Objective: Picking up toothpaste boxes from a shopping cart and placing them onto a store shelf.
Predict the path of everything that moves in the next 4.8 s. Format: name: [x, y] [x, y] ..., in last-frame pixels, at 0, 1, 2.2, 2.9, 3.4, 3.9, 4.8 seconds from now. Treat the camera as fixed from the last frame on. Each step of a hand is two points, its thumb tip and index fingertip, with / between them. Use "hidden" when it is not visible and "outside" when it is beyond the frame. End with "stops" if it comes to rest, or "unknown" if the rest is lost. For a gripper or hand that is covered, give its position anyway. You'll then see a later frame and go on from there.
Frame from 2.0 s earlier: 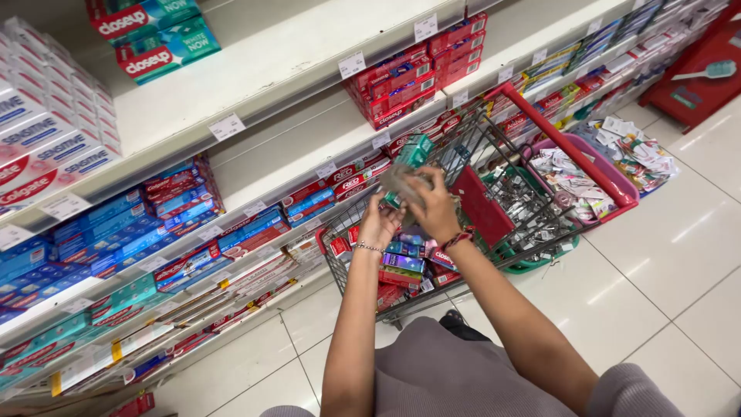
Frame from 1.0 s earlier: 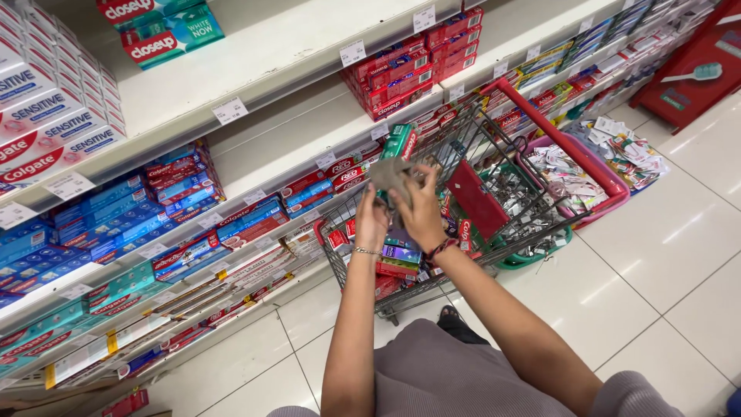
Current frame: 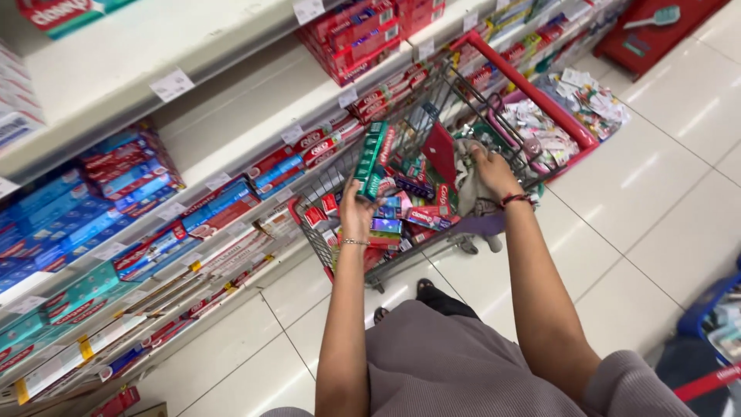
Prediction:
teal Closeup toothpaste box: [374, 160] [372, 175] [114, 39] outside outside outside outside
gray and purple cleaning cloth: [475, 191] [460, 217] [460, 217] [460, 217] [460, 217] [460, 217] [464, 224]
left hand: [356, 181]/[359, 169] [343, 189]/[356, 190] [73, 73]/[32, 58] [73, 28]/outside [80, 27]/outside [95, 6]/outside [409, 176]/[412, 155]
right hand: [475, 146]/[482, 169] [423, 156]/[431, 132] [170, 27]/outside outside outside outside [439, 209]/[467, 181]

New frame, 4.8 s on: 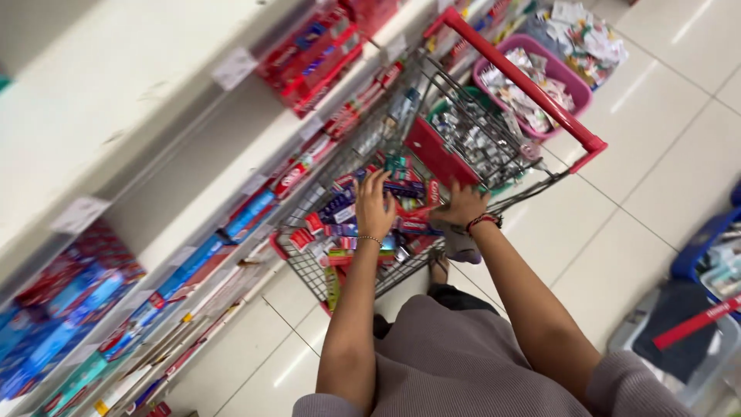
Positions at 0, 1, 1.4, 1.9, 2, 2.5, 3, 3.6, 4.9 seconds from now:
teal Closeup toothpaste box: [396, 166] [389, 167] [406, 174] [386, 212] [378, 218] [342, 220] [353, 256] [349, 282] [396, 230]
gray and purple cleaning cloth: [456, 235] [451, 248] [453, 216] [401, 257] [405, 254] [354, 315] [357, 271] [347, 335] [404, 267]
left hand: [389, 194]/[389, 171] [388, 173]/[390, 187] [393, 196]/[391, 198] [370, 230]/[369, 224] [361, 236]/[361, 234] [323, 252]/[327, 244] [303, 260]/[316, 239] [296, 261]/[319, 237] [391, 256]/[365, 242]
right hand: [427, 219]/[455, 179] [442, 228]/[441, 216] [448, 193]/[443, 183] [385, 233]/[381, 217] [390, 212]/[387, 194] [339, 268]/[323, 245] [360, 232]/[349, 223] [316, 298]/[302, 276] [421, 199]/[399, 199]

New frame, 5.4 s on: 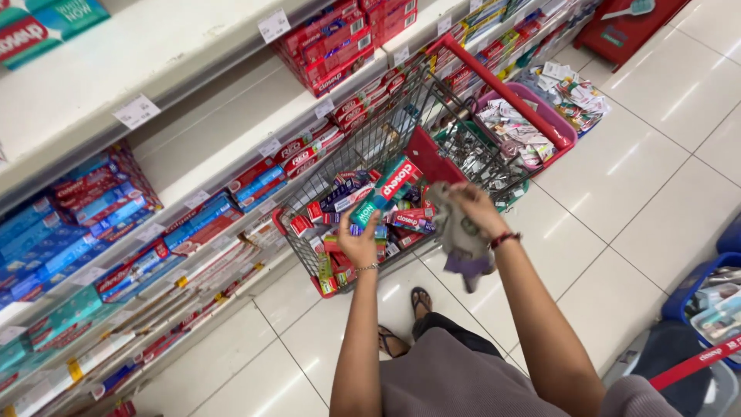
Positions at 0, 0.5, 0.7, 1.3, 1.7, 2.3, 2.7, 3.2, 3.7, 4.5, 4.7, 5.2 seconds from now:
teal Closeup toothpaste box: [383, 193] [362, 193] [358, 193] [315, 169] [205, 146] [26, 77] outside [53, 37] [57, 40] [70, 48] stops
gray and purple cleaning cloth: [460, 232] [452, 229] [451, 230] [458, 230] [458, 230] [458, 230] [458, 230] [458, 230] [458, 230] [458, 230] [458, 230] [434, 243]
left hand: [379, 212]/[362, 207] [360, 211]/[342, 209] [355, 211]/[337, 210] [314, 195]/[276, 182] [192, 178]/[125, 171] outside outside [18, 72]/outside [34, 90]/outside [309, 143]/[308, 119] [359, 171]/[364, 153] [393, 182]/[393, 171]
right hand: [450, 195]/[449, 192] [437, 215]/[441, 209] [433, 218]/[437, 212] [349, 143]/[336, 141] [254, 129]/[242, 92] [20, 66]/outside [72, 26]/outside [92, 19]/outside [122, 30]/[112, 7] [333, 129]/[338, 101] [389, 178]/[390, 157] [428, 229]/[429, 219]

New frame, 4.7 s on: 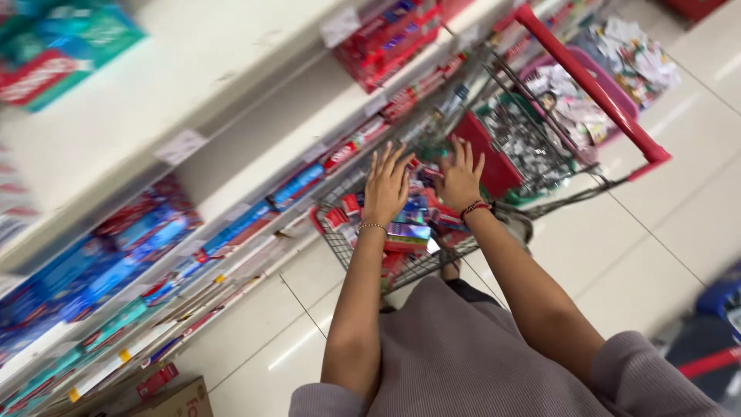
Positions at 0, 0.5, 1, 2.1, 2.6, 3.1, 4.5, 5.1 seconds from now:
teal Closeup toothpaste box: hidden [434, 143] [429, 144] [429, 145] [417, 168] [423, 164] [425, 197] [441, 201]
gray and purple cleaning cloth: [513, 226] [475, 242] [482, 234] [444, 167] [476, 180] [470, 197] [456, 177] [505, 193]
left hand: [405, 172]/[411, 152] [432, 170]/[432, 157] [443, 161]/[437, 145] [405, 175]/[403, 167] [398, 190]/[389, 169] [392, 187]/[388, 169] [406, 177]/[410, 160] [430, 186]/[430, 167]
right hand: [435, 174]/[436, 151] [468, 221]/[469, 209] [469, 220]/[469, 211] [432, 167]/[431, 144] [434, 167]/[435, 144] [477, 129]/[477, 114] [429, 177]/[425, 152] [494, 162]/[494, 145]

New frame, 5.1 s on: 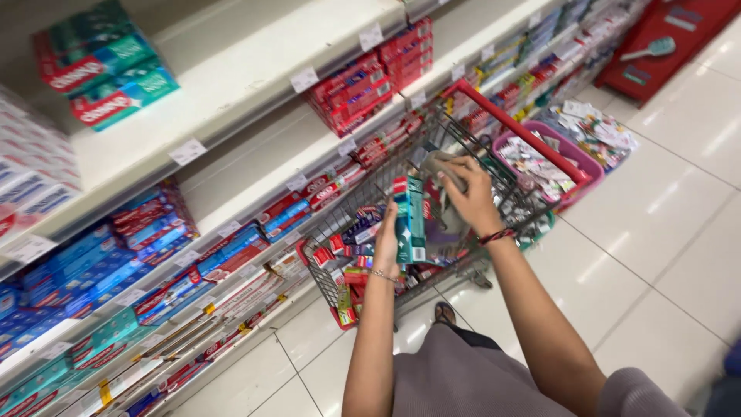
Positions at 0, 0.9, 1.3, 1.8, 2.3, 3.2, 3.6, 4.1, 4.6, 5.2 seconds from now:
teal Closeup toothpaste box: [409, 220] [389, 230] [376, 200] [275, 161] [134, 124] [103, 71] [102, 77] [101, 70] stops
gray and purple cleaning cloth: [445, 191] [468, 257] [472, 256] [472, 256] [472, 256] [472, 256] [472, 256] [472, 256] [472, 256] [458, 260]
left hand: [396, 204]/[399, 194] [376, 217]/[370, 211] [363, 204]/[328, 203] [248, 196]/[227, 194] [115, 163]/[78, 153] [94, 122]/[57, 95] [96, 121]/[49, 99] [237, 166]/[229, 145] [388, 214]/[382, 196] [415, 250]/[420, 236]
right hand: [442, 177]/[441, 165] [442, 241]/[453, 238] [406, 193]/[394, 191] [312, 138]/[317, 131] [187, 113]/[183, 90] [167, 67]/[153, 50] [180, 79]/[155, 54] [274, 123]/[266, 111] [420, 210]/[426, 191] [459, 252]/[461, 250]

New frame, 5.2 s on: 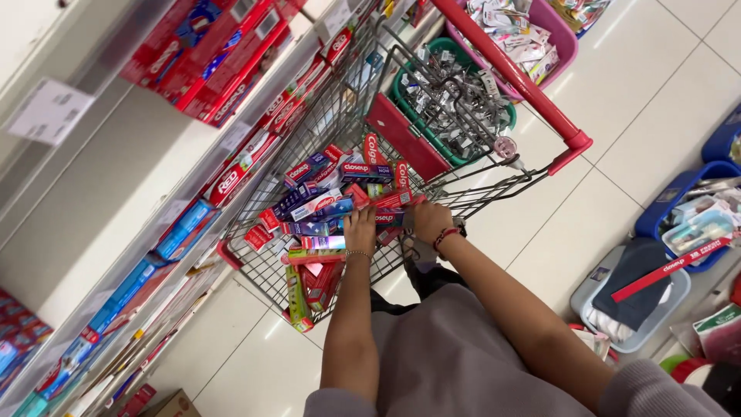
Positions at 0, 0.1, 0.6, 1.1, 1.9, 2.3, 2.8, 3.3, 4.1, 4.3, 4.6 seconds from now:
purple Closeup toothpaste box: [386, 218] [389, 219] [388, 218] [375, 171] [311, 171] [296, 163] [336, 168] [323, 138] [283, 109] [311, 155] [308, 149]
gray and purple cleaning cloth: [419, 241] [423, 242] [429, 239] [405, 256] [339, 237] [328, 255] [317, 160] [334, 186] [311, 217] [329, 170] [353, 156]
left hand: [369, 222]/[373, 204] [371, 221]/[375, 205] [397, 229]/[391, 206] [371, 203]/[347, 179] [286, 205]/[277, 176] [270, 204]/[251, 176] [284, 199]/[277, 161] [284, 193]/[282, 157] [280, 179]/[290, 160] [295, 178]/[307, 165] [301, 186]/[299, 167]
right hand: [420, 222]/[422, 217] [422, 221]/[424, 216] [410, 212]/[415, 209] [373, 198]/[365, 177] [319, 183]/[290, 156] [298, 214]/[273, 200] [368, 105]/[344, 80] [323, 143]/[305, 124] [304, 217]/[279, 205] [314, 130]/[297, 109] [324, 47]/[328, 41]

